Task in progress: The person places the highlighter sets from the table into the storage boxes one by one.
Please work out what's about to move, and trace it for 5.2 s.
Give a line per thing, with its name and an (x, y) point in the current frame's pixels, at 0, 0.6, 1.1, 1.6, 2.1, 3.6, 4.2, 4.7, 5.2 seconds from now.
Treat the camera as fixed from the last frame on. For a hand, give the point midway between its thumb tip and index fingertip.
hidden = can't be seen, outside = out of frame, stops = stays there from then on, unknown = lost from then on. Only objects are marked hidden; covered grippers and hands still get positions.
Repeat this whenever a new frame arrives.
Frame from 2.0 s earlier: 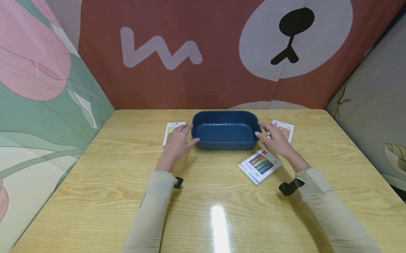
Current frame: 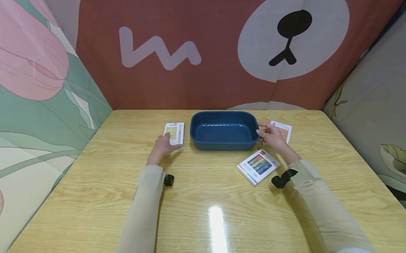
white highlighter box with yellow label: (174, 135) (174, 135) (174, 135) (175, 133) (175, 132) (180, 134) (179, 130) (175, 122) (181, 117)
left hand: (176, 139) (177, 142) (177, 141) (177, 137) (175, 137) (173, 133) (171, 129) (169, 122) (175, 118)

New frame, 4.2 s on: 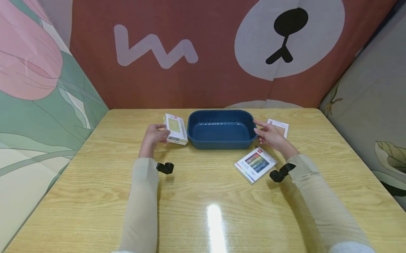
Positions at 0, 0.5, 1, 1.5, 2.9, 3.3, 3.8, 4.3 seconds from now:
white highlighter box with yellow label: (176, 129) (172, 122) (178, 116) (187, 116) (200, 124) (205, 127) (206, 129) (206, 131)
left hand: (168, 129) (166, 122) (171, 117) (182, 118) (196, 123) (199, 125) (200, 132) (201, 123)

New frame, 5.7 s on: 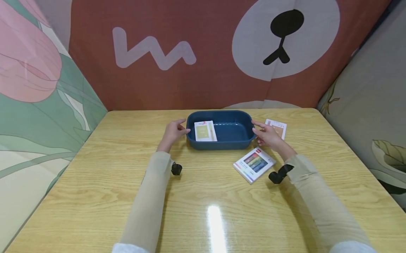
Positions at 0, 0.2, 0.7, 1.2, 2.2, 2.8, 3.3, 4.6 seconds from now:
white box of multicolored highlighters: (254, 164) (254, 164) (254, 164) (254, 164) (254, 164) (254, 164) (254, 164) (260, 158)
right hand: (254, 125) (254, 125) (255, 125) (262, 126) (272, 143) (268, 155) (269, 160) (273, 147)

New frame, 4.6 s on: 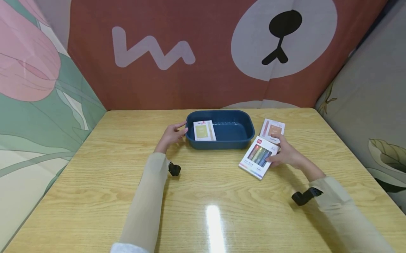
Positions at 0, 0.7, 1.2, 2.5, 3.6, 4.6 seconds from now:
white box of multicolored highlighters: (259, 157) (274, 146) (275, 137) (253, 120) (243, 125) (237, 127)
right hand: (271, 147) (284, 131) (286, 124) (264, 108) (249, 114) (242, 118)

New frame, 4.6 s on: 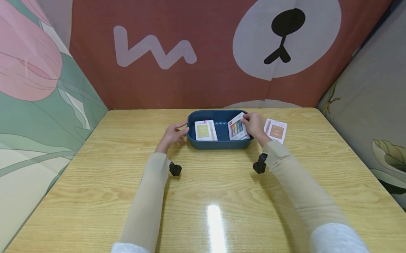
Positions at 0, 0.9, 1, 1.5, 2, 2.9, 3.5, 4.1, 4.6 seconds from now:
right hand: (243, 118) (241, 125) (241, 123) (246, 118) (259, 118) (267, 123) (263, 125) (268, 134) (269, 134)

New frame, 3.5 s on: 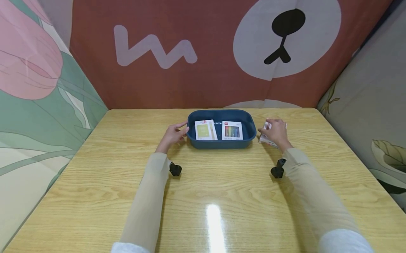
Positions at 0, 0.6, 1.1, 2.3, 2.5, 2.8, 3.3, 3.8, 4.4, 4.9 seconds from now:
white highlighter box with orange label: (273, 132) (273, 132) (273, 131) (272, 131) (272, 132) (272, 132) (273, 130) (277, 122) (277, 115) (267, 116)
right hand: (263, 124) (267, 134) (269, 134) (281, 127) (283, 127) (285, 127) (284, 123) (291, 116) (291, 109) (280, 111)

